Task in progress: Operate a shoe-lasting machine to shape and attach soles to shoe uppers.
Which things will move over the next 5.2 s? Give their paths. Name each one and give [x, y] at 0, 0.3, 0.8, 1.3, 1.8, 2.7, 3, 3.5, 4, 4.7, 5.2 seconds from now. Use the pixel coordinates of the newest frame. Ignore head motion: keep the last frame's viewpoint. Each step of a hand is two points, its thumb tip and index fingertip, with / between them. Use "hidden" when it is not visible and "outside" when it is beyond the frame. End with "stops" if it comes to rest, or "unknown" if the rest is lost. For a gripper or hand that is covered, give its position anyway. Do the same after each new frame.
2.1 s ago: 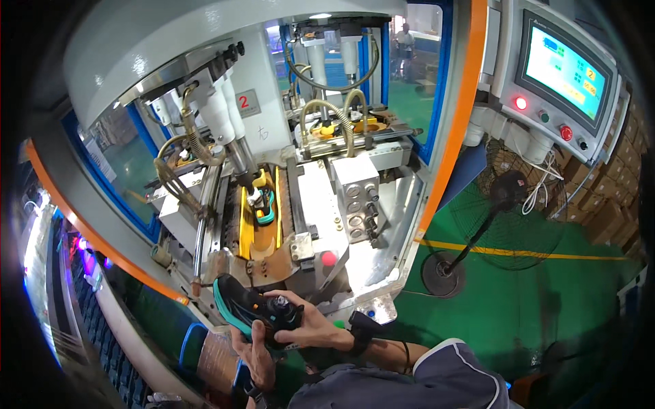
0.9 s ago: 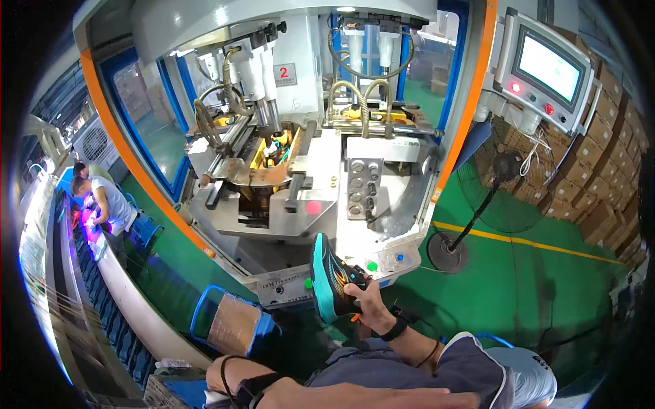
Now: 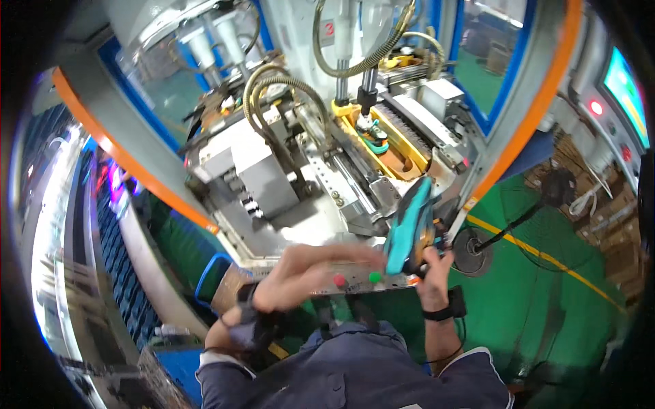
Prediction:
black sneaker with teal and yellow sole: [414, 229] [454, 165] [441, 127] [359, 139] [350, 133] hidden hidden hidden hidden hidden hidden
black sneaker with teal and yellow sole: [372, 135] [372, 135] [361, 130] [283, 197] [279, 308] outside outside outside hidden hidden hidden
black sneaker with teal and yellow sole: hidden hidden hidden hidden hidden hidden hidden hidden hidden [397, 185] [485, 155]
black sneaker with teal and yellow sole: hidden hidden hidden hidden hidden hidden hidden hidden hidden [434, 111] [395, 120]
left hand: [343, 275]/[370, 256] [365, 157]/[350, 155] [366, 144]/[354, 144] [287, 241]/[274, 234] [294, 321]/[287, 318] outside outside outside outside [396, 190]/[372, 173] [409, 132]/[390, 125]
right hand: [425, 248]/[431, 233] [464, 177]/[468, 165] [451, 131]/[454, 127] [354, 140]/[360, 136] [332, 248]/[327, 245] [107, 371]/[101, 370] unknown

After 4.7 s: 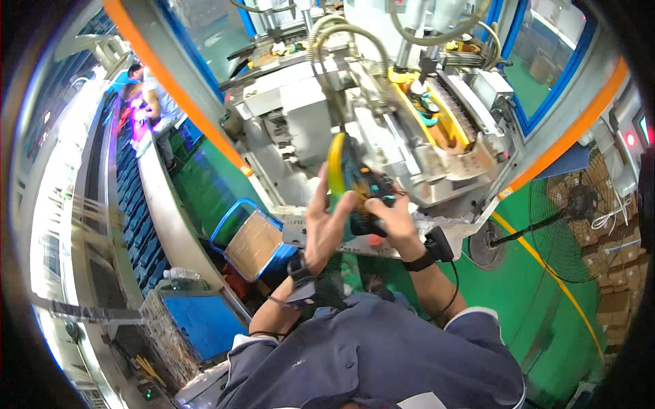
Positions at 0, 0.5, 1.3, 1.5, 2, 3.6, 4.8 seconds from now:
black sneaker with teal and yellow sole: [357, 186] [487, 163] [402, 105] [386, 92] [389, 97] hidden hidden
black sneaker with teal and yellow sole: [423, 105] [400, 100] [261, 161] [260, 222] [293, 323] outside hidden
left hand: [348, 195]/[333, 168] [415, 114]/[396, 104] [262, 212]/[264, 203] [264, 265]/[263, 256] [305, 327]/[305, 322] outside [355, 213]/[347, 188]
right hand: [366, 203]/[370, 176] [493, 167]/[503, 158] [396, 96]/[404, 91] [372, 111]/[378, 97] [347, 219]/[342, 217] unknown

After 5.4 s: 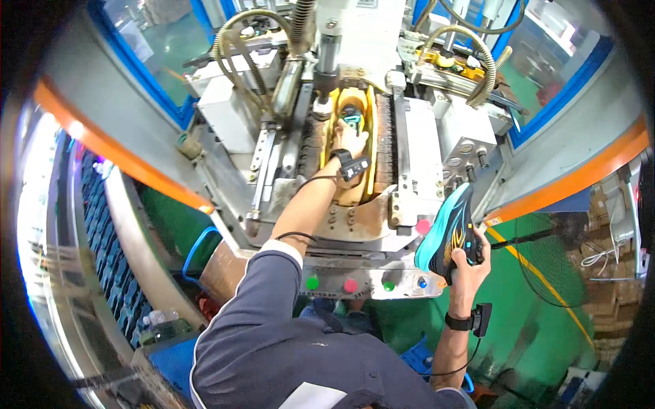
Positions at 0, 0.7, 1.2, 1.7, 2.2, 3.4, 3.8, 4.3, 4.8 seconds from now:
black sneaker with teal and yellow sole: [451, 234] [357, 128] [349, 128] [349, 128] hidden hidden hidden hidden hidden
black sneaker with teal and yellow sole: [351, 119] [230, 249] [233, 328] [264, 383] outside outside stops
black sneaker with teal and yellow sole: hidden hidden hidden hidden hidden hidden outside [271, 323] [462, 222]
left hand: [363, 135]/[339, 121] [234, 281]/[230, 255] [243, 348]/[237, 337] [269, 391]/[268, 385] outside outside outside [265, 348]/[253, 315] [390, 154]/[370, 148]
right hand: [457, 249]/[472, 228] [353, 118]/[368, 111] [303, 223]/[297, 215] [295, 260]/[291, 257] [117, 401]/[114, 406] unknown

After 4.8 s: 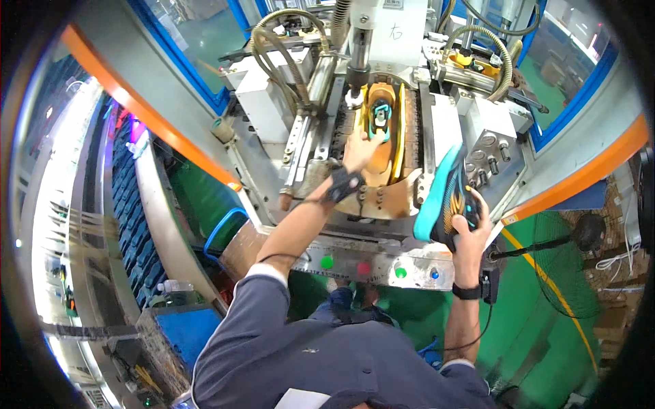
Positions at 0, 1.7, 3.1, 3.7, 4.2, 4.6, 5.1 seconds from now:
black sneaker with teal and yellow sole: hidden hidden hidden hidden [472, 141] [472, 141] [422, 106]
black sneaker with teal and yellow sole: [449, 199] [367, 119] hidden hidden hidden hidden hidden
black sneaker with teal and yellow sole: [380, 120] [259, 346] [256, 408] outside stops
black sneaker with teal and yellow sole: hidden hidden [108, 389] [125, 400] [283, 288] [480, 218] [525, 200]
left hand: [383, 138]/[367, 134] [274, 346]/[280, 342] [264, 397]/[268, 405] [187, 404]/[176, 375] [277, 314]/[278, 288] [433, 175]/[425, 171] [421, 123]/[409, 119]
right hand: [457, 216]/[469, 192] [320, 240]/[314, 238] [101, 394]/[92, 388] [139, 397]/[99, 385] [301, 306]/[301, 259] [485, 232]/[493, 213] [533, 206]/[544, 194]

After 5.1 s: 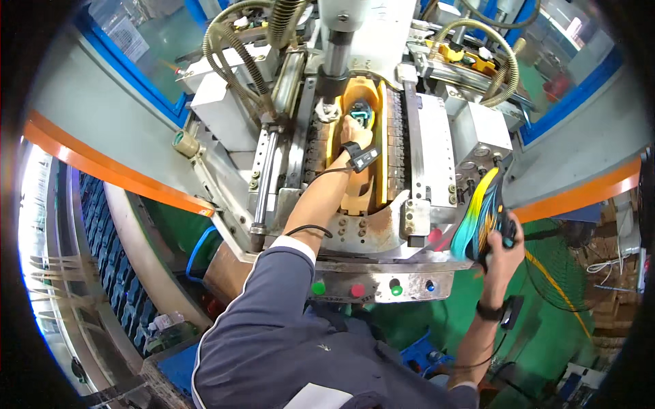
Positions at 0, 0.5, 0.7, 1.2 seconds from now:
black sneaker with teal and yellow sole: [359, 116] [214, 262] [191, 322] [244, 387]
black sneaker with teal and yellow sole: [484, 218] [363, 126] [354, 130] [343, 134]
left hand: [364, 128]/[351, 124] [244, 289]/[242, 263] [221, 339]/[214, 320] [279, 369]/[271, 360]
right hand: [493, 229]/[507, 211] [359, 111]/[372, 107] [354, 116]/[364, 105] [302, 272]/[297, 269]

